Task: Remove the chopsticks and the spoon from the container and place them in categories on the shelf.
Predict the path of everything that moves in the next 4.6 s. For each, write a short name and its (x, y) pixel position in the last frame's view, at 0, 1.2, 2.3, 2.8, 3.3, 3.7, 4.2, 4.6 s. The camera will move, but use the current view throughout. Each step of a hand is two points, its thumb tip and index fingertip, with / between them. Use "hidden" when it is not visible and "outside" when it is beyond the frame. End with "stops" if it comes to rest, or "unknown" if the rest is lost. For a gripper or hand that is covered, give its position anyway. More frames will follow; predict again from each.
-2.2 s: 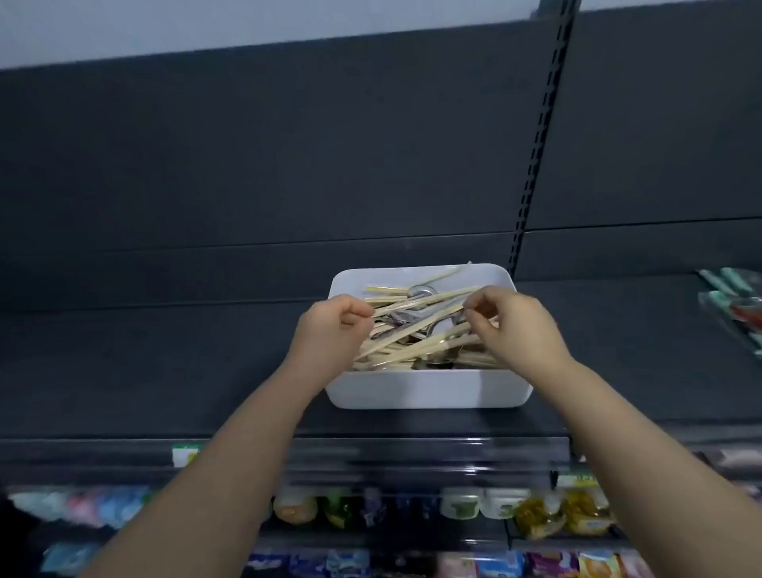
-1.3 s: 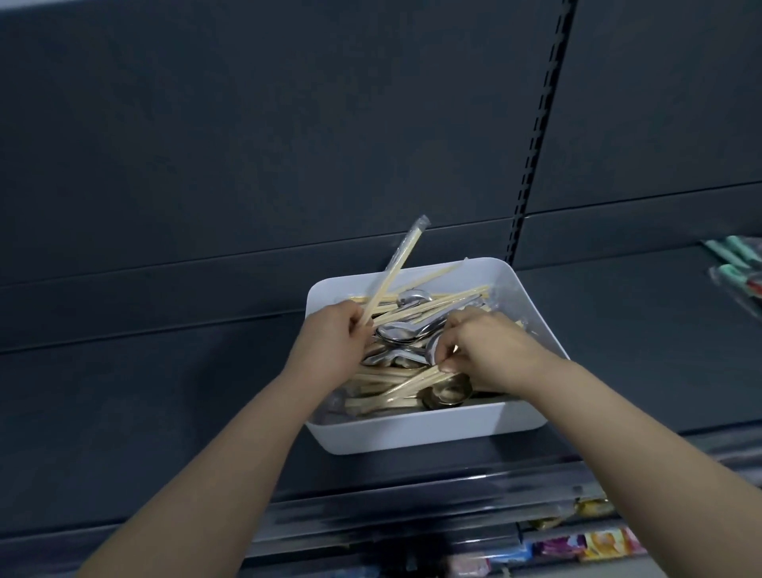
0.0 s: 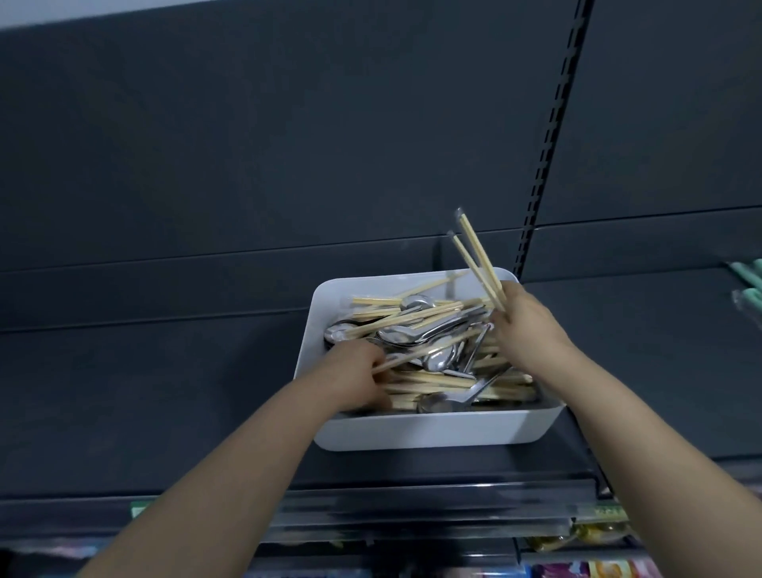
wrapped wooden chopsticks: (399, 360) (158, 397) (183, 392) stops
wrapped wooden chopsticks: (488, 277) (228, 398) (224, 387) stops
bunch of metal spoons: hidden hidden hidden hidden (435, 296) (484, 286) (480, 277) (462, 285)
left hand: (389, 398)/(377, 384) (162, 407)/(162, 412) (353, 339)/(364, 337) (388, 332)/(392, 327) (373, 316)/(377, 311) (432, 323)/(428, 324) (413, 333)/(410, 332) (413, 338)/(414, 340)
right hand: (501, 310)/(492, 304) (221, 395)/(227, 386) (452, 340)/(435, 332) (486, 343)/(460, 337) (463, 287)/(457, 286) (510, 305)/(496, 297) (509, 297)/(489, 283) (493, 303)/(477, 296)

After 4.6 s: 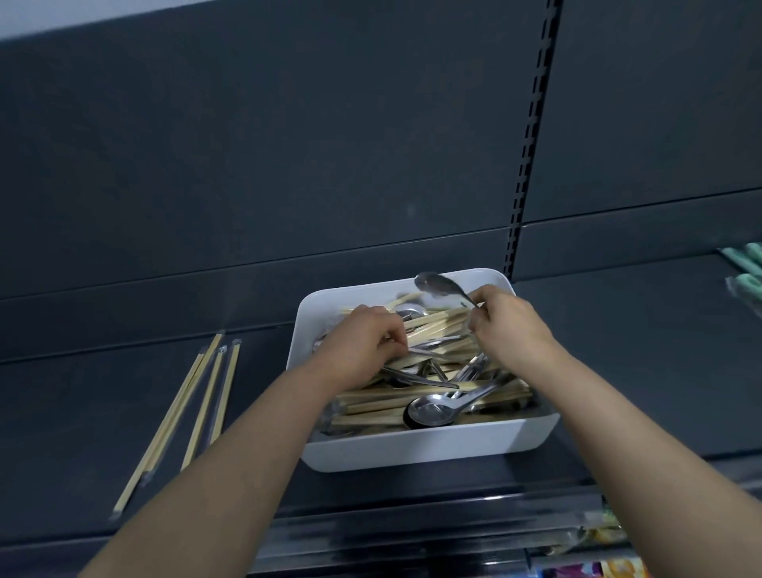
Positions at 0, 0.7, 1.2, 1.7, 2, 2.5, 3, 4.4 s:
bunch of metal spoons: (450, 290) (407, 339) (452, 309) (447, 302) (429, 294) (327, 274) (78, 406) outside
metal spoon: hidden (400, 379) (400, 379) (414, 392) (362, 332) (187, 331) outside outside
left hand: (403, 348)/(404, 350) (335, 340)/(346, 342) (352, 326)/(342, 341) (400, 392)/(402, 375) (362, 332)/(367, 328) (182, 326)/(181, 331) outside outside
right hand: (483, 307)/(466, 300) (404, 364)/(420, 350) (456, 329)/(457, 322) (466, 333)/(451, 315) (451, 324)/(439, 300) (340, 312)/(327, 284) (76, 436)/(66, 417) outside

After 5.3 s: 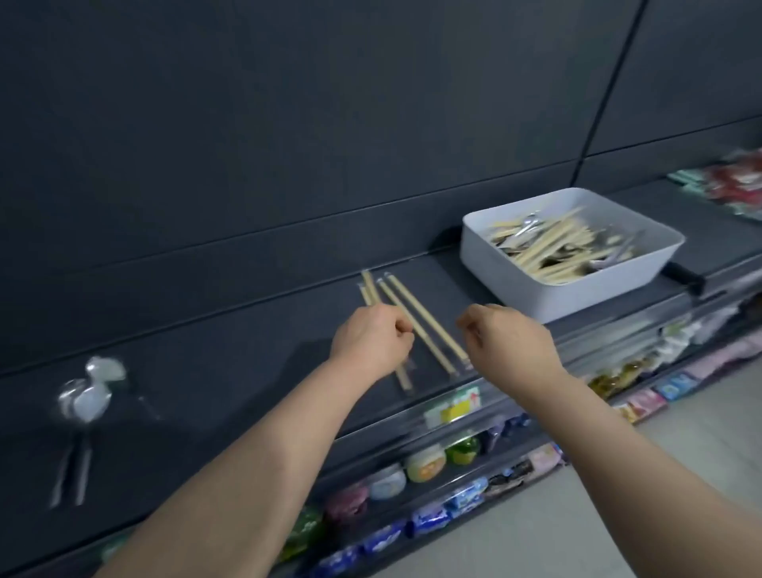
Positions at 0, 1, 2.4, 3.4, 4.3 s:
wrapped wooden chopsticks: hidden (569, 226) (437, 266) (427, 308) (427, 308)
wrapped wooden chopsticks: hidden (592, 256) (467, 226) (442, 292) (442, 292)
left hand: (406, 328)/(414, 334) (554, 244)/(542, 244) (426, 256)/(433, 269) (527, 222)/(532, 223) (549, 216)/(547, 227)
right hand: (469, 323)/(458, 323) (643, 232)/(626, 231) (491, 237)/(473, 227) (579, 219)/(562, 220) (612, 264)/(611, 255)

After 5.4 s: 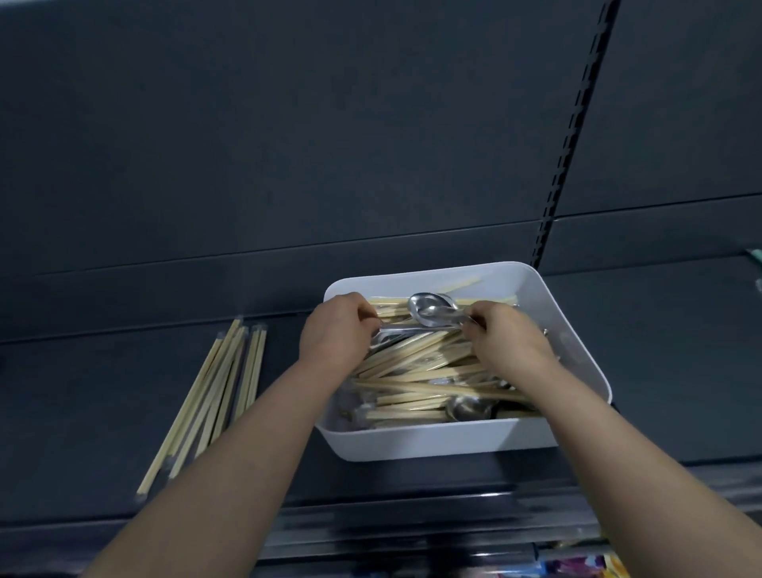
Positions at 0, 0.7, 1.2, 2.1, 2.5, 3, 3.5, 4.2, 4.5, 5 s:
metal spoon: (399, 327) (164, 347) outside outside outside hidden hidden hidden hidden hidden
metal soup spoon: (441, 312) (234, 303) (50, 389) outside outside stops
wrapped wooden chopsticks: hidden hidden hidden hidden hidden hidden (444, 326) (426, 289) (325, 232) (188, 401)
wrapped wooden chopsticks: hidden hidden hidden hidden hidden hidden hidden (419, 352) (416, 311) (244, 345)
left hand: (373, 317)/(377, 319) (121, 350)/(119, 358) outside outside (124, 356)/(121, 357) (349, 324)/(363, 325) (412, 351)/(413, 354) (386, 317)/(382, 318) (328, 265)/(332, 269) (203, 388)/(200, 383)
right hand: (469, 317)/(461, 322) (260, 325)/(246, 334) (42, 405)/(27, 414) (2, 387)/(4, 385) (143, 357)/(149, 354) (437, 340)/(424, 336) (505, 323)/(487, 312) (469, 354)/(442, 337) (450, 317)/(446, 314) (269, 357)/(265, 338)

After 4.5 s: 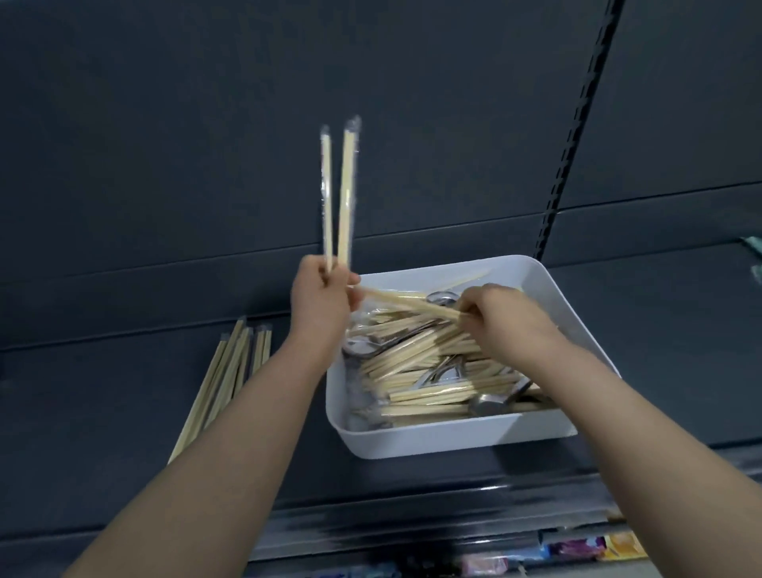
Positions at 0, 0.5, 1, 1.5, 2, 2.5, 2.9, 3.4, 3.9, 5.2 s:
wrapped wooden chopsticks: (337, 232) (199, 406) (208, 440) hidden hidden hidden hidden hidden hidden hidden
wrapped wooden chopsticks: (429, 309) (256, 348) (240, 428) hidden hidden hidden hidden hidden hidden hidden
wrapped wooden chopsticks: hidden hidden hidden hidden (458, 287) (384, 328) (432, 297) (454, 308) (254, 330) (220, 396)
wrapped wooden chopsticks: hidden hidden hidden hidden hidden (440, 326) (490, 269) (494, 250) (318, 278) (247, 378)
left hand: (337, 265)/(342, 268) (213, 391)/(209, 386) (238, 359)/(247, 351) (410, 328)/(422, 329) (441, 288)/(438, 292) (391, 300)/(392, 303) (436, 318)/(429, 316) (437, 330)/(433, 335) (263, 302)/(272, 310) (413, 353)/(420, 352)
right hand: (461, 313)/(456, 310) (280, 359)/(275, 340) (268, 362)/(264, 358) (490, 335)/(469, 328) (526, 314)/(503, 311) (489, 323)/(466, 309) (533, 302)/(514, 275) (531, 295)/(512, 266) (350, 324)/(335, 293) (510, 354)/(484, 342)

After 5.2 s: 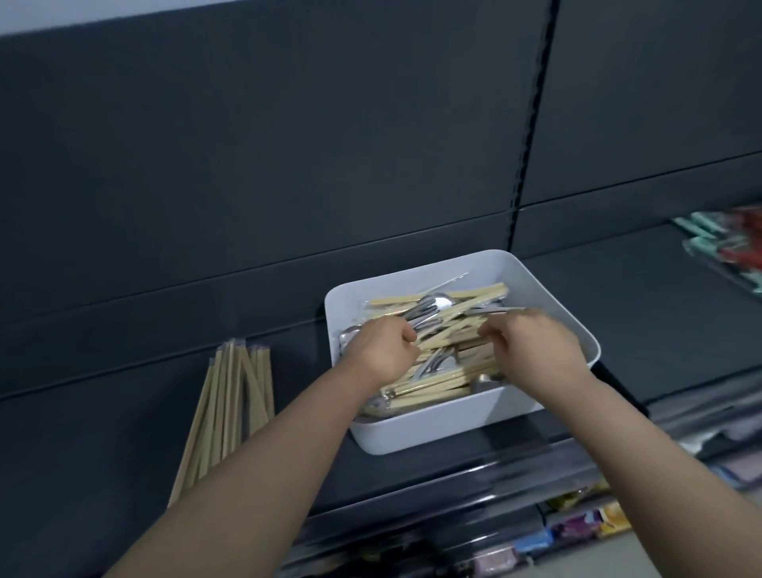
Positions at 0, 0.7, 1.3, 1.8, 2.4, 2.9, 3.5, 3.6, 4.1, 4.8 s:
wrapped wooden chopsticks: hidden (460, 308) (448, 283) (425, 280) (442, 263) (209, 384) (166, 461) (166, 461) hidden hidden
wrapped wooden chopsticks: hidden (456, 321) (450, 311) (456, 301) (472, 238) (279, 338) (255, 424) (263, 422) hidden hidden
metal spoon: hidden hidden hidden hidden hidden (457, 318) (457, 318) (457, 318) (457, 318) (468, 298)
left hand: (412, 346)/(417, 345) (396, 327)/(400, 323) (379, 305)/(386, 300) (384, 309)/(388, 311) (402, 297)/(402, 305) (242, 379)/(251, 386) (214, 399)/(223, 389) (232, 376)/(247, 374) (405, 338)/(416, 342) (402, 330)/(411, 329)
right hand: (500, 333)/(475, 327) (500, 318)/(480, 315) (499, 298)/(473, 295) (495, 303)/(489, 303) (506, 273)/(492, 266) (303, 354)/(294, 340) (270, 399)/(262, 381) (290, 382)/(284, 368) (489, 333)/(468, 321) (528, 306)/(495, 292)

